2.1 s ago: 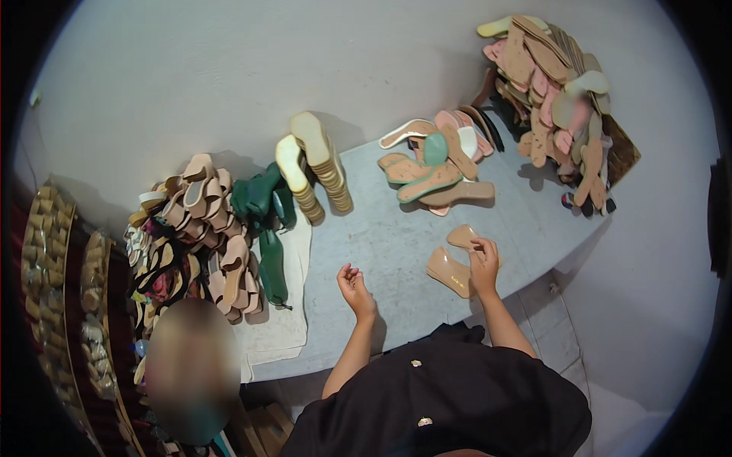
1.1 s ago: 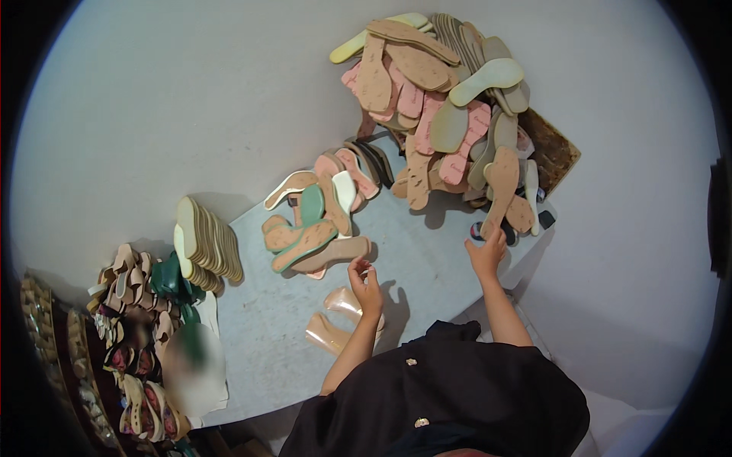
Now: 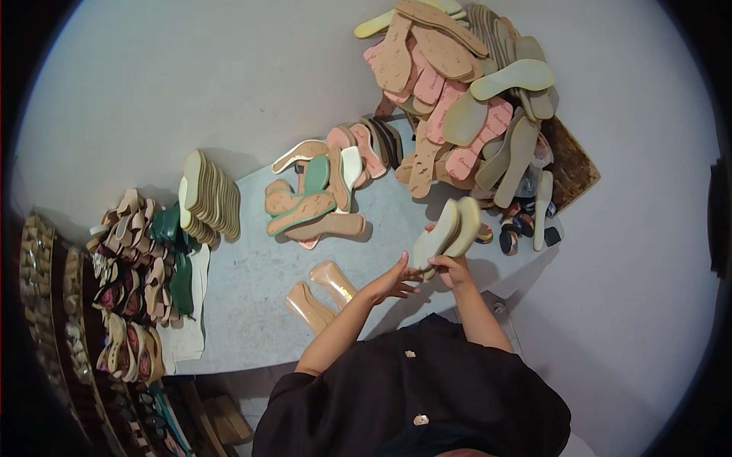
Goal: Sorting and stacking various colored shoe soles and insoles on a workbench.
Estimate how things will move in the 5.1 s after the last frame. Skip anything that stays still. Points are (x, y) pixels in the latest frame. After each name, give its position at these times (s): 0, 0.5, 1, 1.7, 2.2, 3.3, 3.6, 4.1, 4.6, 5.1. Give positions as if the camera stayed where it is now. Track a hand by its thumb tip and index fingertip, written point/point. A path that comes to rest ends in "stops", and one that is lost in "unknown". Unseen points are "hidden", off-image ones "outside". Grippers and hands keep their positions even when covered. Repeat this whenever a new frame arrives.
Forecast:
pale mint insole: (435, 236) (398, 246) (394, 277) hidden hidden hidden hidden hidden hidden hidden
yellow insole: (461, 232) (458, 251) (438, 248) (392, 269) (395, 266) (387, 277) stops
pale yellow insole with tan back: (424, 162) (424, 162) (424, 162) (424, 162) (424, 162) (410, 197) (366, 227) (429, 249) (438, 254) (438, 254)
left hand: (409, 259)/(418, 273) (357, 244)/(358, 241) (371, 256)/(359, 244) (388, 280)/(375, 265) (389, 279)/(375, 261) (392, 265)/(379, 248) (388, 255)/(391, 249) (416, 283)/(406, 264) (402, 291)/(400, 265) (398, 290)/(395, 263)
right hand: (433, 263)/(437, 226) (442, 270)/(437, 243) (440, 269)/(444, 249) (401, 296)/(409, 276) (399, 294)/(400, 276) (403, 245)/(407, 240) (394, 295)/(397, 272) (430, 266)/(438, 258) (446, 148)/(475, 123) (452, 142)/(468, 141)

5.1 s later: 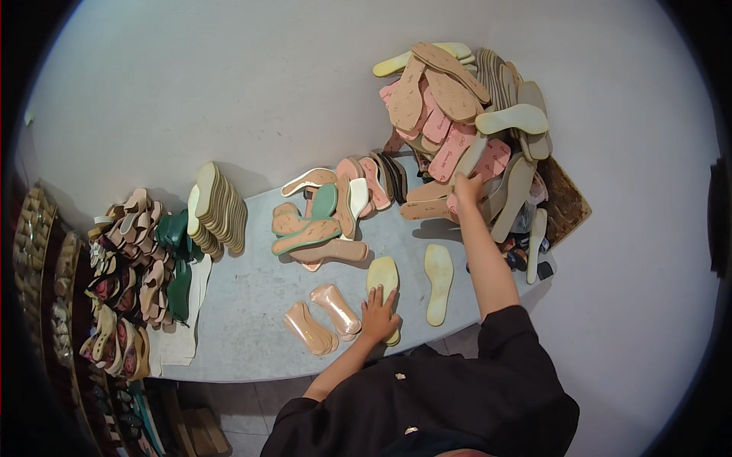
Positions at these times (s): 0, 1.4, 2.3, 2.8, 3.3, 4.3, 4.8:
gray insole with yellowed edge: (469, 160) (383, 298) (382, 290) (382, 290) hidden hidden hidden
pale cream insole: (512, 119) (512, 119) (512, 119) (485, 174) (382, 292) (370, 288) (228, 258)
left hand: (394, 317)/(393, 291) (372, 294)/(368, 299) (395, 307)/(387, 283) (396, 303)/(391, 284) (368, 293)/(360, 283) (389, 300)/(385, 295) (238, 275)/(240, 260)
right hand: (453, 179)/(468, 179) (411, 293)/(416, 285) (425, 253)/(438, 240) (466, 206)/(469, 201) (390, 326)/(393, 321) (387, 309)/(397, 292) (257, 280)/(265, 262)

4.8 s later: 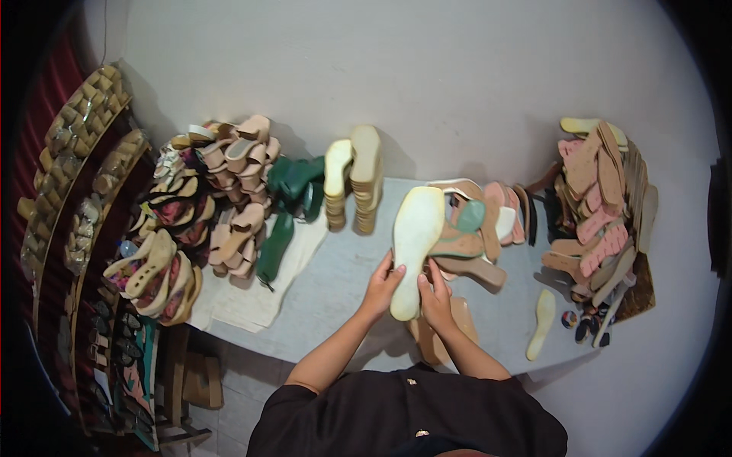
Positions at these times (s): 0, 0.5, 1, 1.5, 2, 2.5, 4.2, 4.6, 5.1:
pale cream insole: (414, 248) (326, 159) (341, 160) (342, 162) (333, 151) stops
left hand: (403, 266)/(400, 248) (321, 166)/(327, 167) (336, 163)/(336, 171) (339, 163)/(327, 158) (348, 176)/(320, 153) (351, 191)/(323, 174) (489, 316)/(495, 303) (531, 321)/(536, 306) (539, 298)/(541, 283)
right hand: (422, 277)/(428, 260) (360, 185)/(370, 167) unknown

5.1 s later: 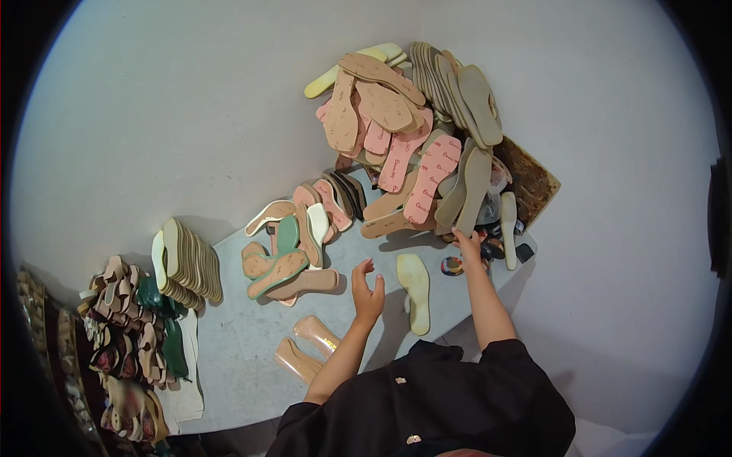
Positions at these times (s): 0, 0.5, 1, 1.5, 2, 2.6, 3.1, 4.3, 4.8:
pair of gray insoles: (470, 190) (471, 188) (447, 229) (425, 269) (381, 298) (372, 299) (374, 301) hidden hidden
white insole with tan back: (393, 225) (393, 225) (393, 225) (393, 225) (393, 225) (393, 225) (407, 247) (377, 301) (379, 300)
left hand: (379, 277)/(370, 262) (396, 271)/(392, 255) (431, 320)/(434, 297) (400, 328)/(400, 308) (359, 317)/(348, 303) (374, 310)/(355, 300) (360, 309)/(353, 297) (376, 305)/(367, 300) (391, 308)/(386, 288)
right hand: (458, 231)/(468, 229) (458, 217)/(451, 217) (450, 267)/(446, 263) (446, 308)/(434, 304) (403, 322)/(398, 320) (388, 306)/(396, 285) (415, 254)/(420, 243) (382, 300)/(395, 284) (428, 240)/(449, 229)

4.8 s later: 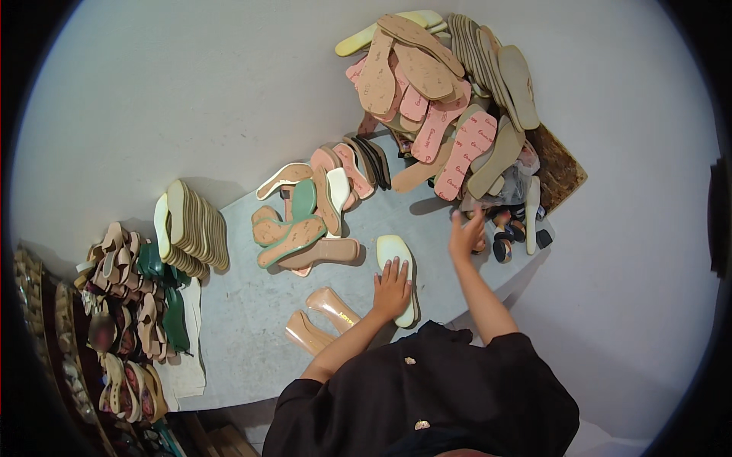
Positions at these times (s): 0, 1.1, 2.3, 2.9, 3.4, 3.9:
olive gray insole: (496, 159) (438, 248) (396, 277) stops
gray insole with pink printed back: (467, 155) (467, 155) (467, 155) (467, 155) (453, 173) (361, 244)
left hand: (409, 284)/(404, 264) (394, 272)/(387, 255) (395, 291)/(382, 276) (406, 289)/(403, 267) (406, 283)/(400, 262) (378, 281)/(382, 275)
right hand: (452, 216)/(473, 207) (432, 299)/(429, 292) (409, 303)/(415, 284) (429, 257)/(435, 244) (437, 215)/(440, 211) (382, 317)/(386, 301)

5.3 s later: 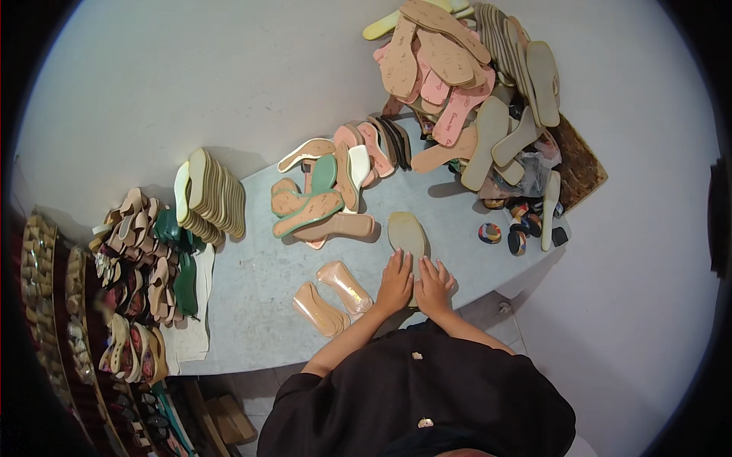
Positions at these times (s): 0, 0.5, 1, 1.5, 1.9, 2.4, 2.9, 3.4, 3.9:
gray insole: (485, 142) (484, 144) (441, 211) (411, 256) (409, 255) (410, 256) (410, 256) (410, 256) hidden
gray insole: (517, 137) (517, 137) (517, 137) (517, 137) (517, 137) (517, 137) (519, 140) (440, 213) (411, 256)
left hand: (412, 277)/(408, 255) (415, 279)/(411, 257) (406, 271)/(397, 249) (414, 269)/(402, 244) (413, 269)/(406, 246) (414, 269)/(412, 248) (417, 270)/(414, 250) (406, 258)/(403, 243) (395, 261)/(387, 242)
right hand: (419, 282)/(423, 262) (479, 183)/(481, 180) (445, 253)/(443, 252) (421, 297)/(428, 277) (419, 291)/(425, 269) (475, 216)/(480, 204) (496, 162)/(489, 163) (436, 267)/(434, 258) (420, 304)/(426, 299)

